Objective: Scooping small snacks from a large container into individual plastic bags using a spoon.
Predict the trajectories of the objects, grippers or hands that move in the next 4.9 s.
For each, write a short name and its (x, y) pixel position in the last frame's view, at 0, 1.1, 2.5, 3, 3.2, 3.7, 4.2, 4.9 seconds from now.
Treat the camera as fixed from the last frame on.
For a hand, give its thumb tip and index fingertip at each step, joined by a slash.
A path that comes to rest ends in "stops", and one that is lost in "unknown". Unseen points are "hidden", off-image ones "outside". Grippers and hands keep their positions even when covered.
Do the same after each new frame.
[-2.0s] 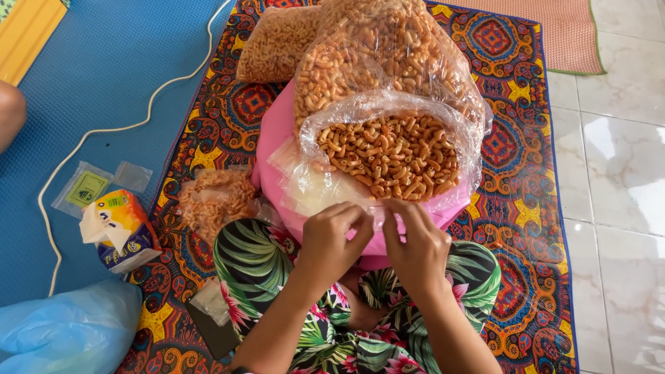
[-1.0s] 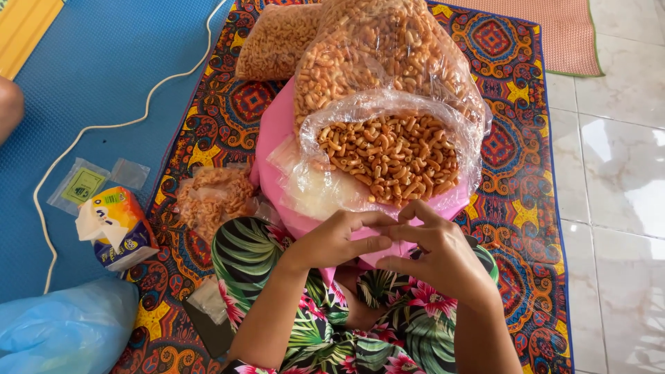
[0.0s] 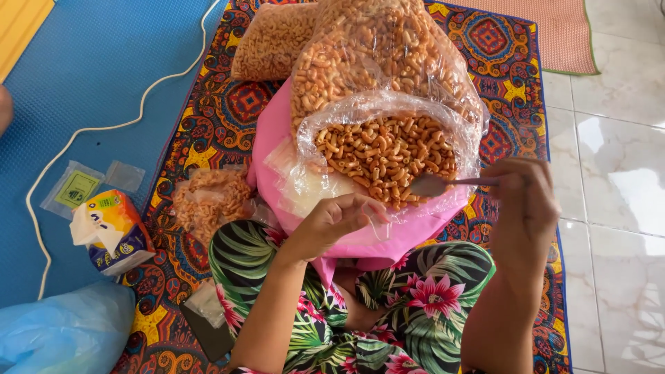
metal spoon: (457, 183) (477, 158) (454, 181) (485, 178) (481, 164) (432, 154) (419, 162) (431, 170)
small clear zip bag: (364, 223) (367, 182) (358, 178) (363, 178) (367, 181) (366, 180) (360, 180) (356, 176)
left hand: (367, 221)/(381, 211) (373, 162)/(383, 154) (353, 157)/(368, 149) (362, 156)/(379, 151) (372, 166)/(385, 156) (369, 165)/(381, 154) (360, 157)/(376, 153) (352, 153)/(364, 144)
right hand: (509, 179)/(489, 175) (547, 158)/(532, 154) (503, 188)/(484, 183) (549, 185)/(537, 179) (556, 158)/(536, 155) (490, 152)/(468, 147) (484, 167)/(450, 159) (484, 180)/(467, 178)

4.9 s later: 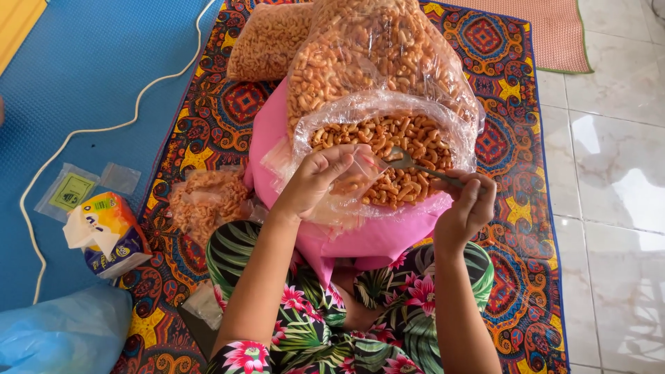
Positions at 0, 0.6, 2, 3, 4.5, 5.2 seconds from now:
metal spoon: (428, 171) (466, 161) (455, 173) (434, 169) (444, 175) (433, 165)
right hand: (480, 181)/(463, 179) (536, 162)/(522, 161) (508, 176)/(490, 179) (492, 181)/(476, 179) (487, 182)/(471, 185) (484, 177)/(468, 173)

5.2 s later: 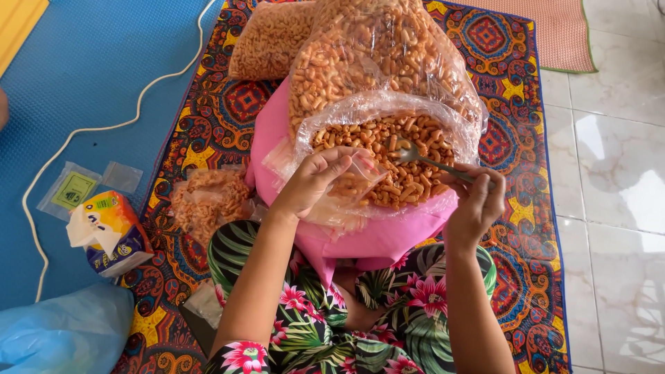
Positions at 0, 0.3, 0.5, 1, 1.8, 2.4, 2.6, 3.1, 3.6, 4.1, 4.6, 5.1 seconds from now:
metal spoon: (436, 165) (453, 164) (436, 170) (408, 175) (438, 182) (444, 172) (457, 171) (409, 170) (433, 172) (464, 178) hidden hidden
small clear zip bag: (354, 180) (357, 180) (358, 181) (358, 186) (350, 181) (347, 179) (354, 182) (357, 182) (353, 185) (353, 183) (376, 206) (385, 227)
left hand: (345, 157)/(359, 150) (349, 159)/(365, 153) (354, 159)/(366, 152) (353, 161)/(367, 158) (341, 151)/(358, 147) (337, 149)/(355, 147) (347, 156)/(365, 153) (348, 158)/(361, 153) (350, 156)/(357, 172) (344, 158)/(354, 173) (363, 182)/(384, 183) (404, 244)/(401, 219)
right hand: (489, 178)/(472, 173) (522, 172)/(504, 171) (500, 171)/(478, 173) (458, 192)/(437, 187) (502, 172)/(487, 175) (512, 173)/(492, 173) (536, 174)/(516, 174) (454, 178)/(434, 175) (512, 172)/(485, 172) (565, 200)/(541, 190) (395, 215)/(404, 203) (404, 230)/(407, 226)

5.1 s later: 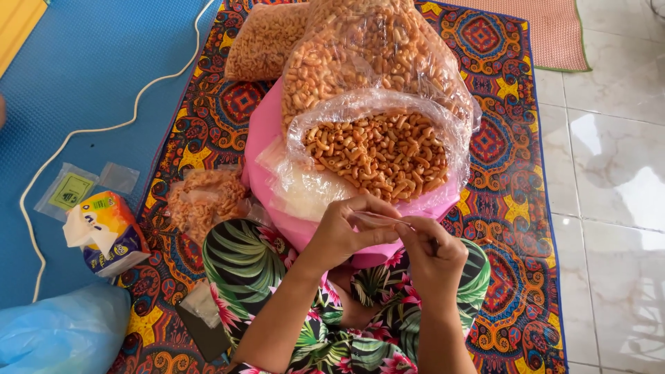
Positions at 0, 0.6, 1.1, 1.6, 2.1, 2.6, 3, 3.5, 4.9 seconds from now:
small clear zip bag: (378, 224) (378, 241) (327, 249) (206, 160) (212, 150) stops
small clear zip bag: hidden hidden hidden hidden hidden (274, 163) (274, 162) (294, 217) (347, 259)
left hand: (398, 241)/(396, 216) (372, 239)/(366, 230) (308, 241)/(311, 235) (194, 166)/(194, 164) (205, 146)/(216, 157) (265, 158)/(259, 155) (266, 150)/(267, 149) (274, 203)/(261, 186) (340, 249)/(355, 243)
right hand: (398, 227)/(402, 224) (405, 240)/(406, 237) (365, 252)/(362, 246) (424, 229)/(413, 230) (445, 230)/(420, 234) (453, 237)/(429, 243) (442, 239)/(423, 245) (330, 234)/(330, 230) (339, 277)/(335, 272)

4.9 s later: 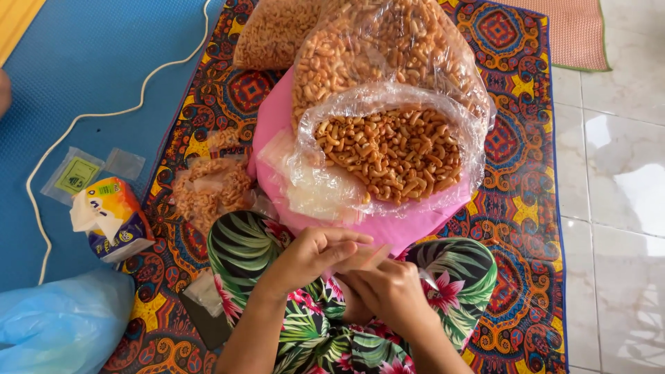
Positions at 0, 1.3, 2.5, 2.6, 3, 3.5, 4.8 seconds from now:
small clear zip bag: (362, 259) (386, 237) (375, 233) (378, 234) (383, 226) (382, 218) (378, 228)
left hand: (356, 249)/(371, 243) (398, 266)/(394, 255) (393, 267)/(385, 262) (397, 263)/(388, 255) (395, 255)/(391, 246) (389, 252)/(390, 243) (379, 244)/(374, 244)
right hand: (353, 276)/(349, 271) (395, 255)/(400, 250) (392, 268)/(391, 261) (395, 259)/(395, 255) (401, 250)/(399, 251) (399, 250)/(396, 251) (402, 250)/(395, 240)

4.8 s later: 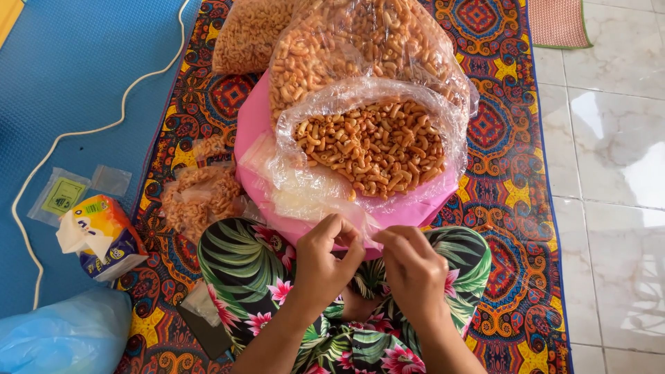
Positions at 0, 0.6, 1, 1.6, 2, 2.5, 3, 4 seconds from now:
metal spoon: hidden hidden hidden (430, 233) (442, 159) (402, 152) (455, 143) (414, 187)
small clear zip bag: (359, 225) (382, 254) (377, 279) (356, 253) (338, 226) (331, 197) (345, 180) (326, 175)
left hand: (361, 242)/(355, 243) (353, 245)/(357, 235) (368, 291)/(387, 266) (363, 248)/(371, 237) (346, 227)/(353, 208) (331, 177)/(346, 170) (341, 156)/(353, 159) (321, 149)/(335, 152)
right hand: (386, 246)/(377, 237) (397, 275)/(396, 254) (369, 300)/(371, 283) (440, 236)/(417, 239) (485, 165)/(465, 173) (450, 157)/(433, 158) (520, 134)/(504, 137) (484, 165)/(463, 175)

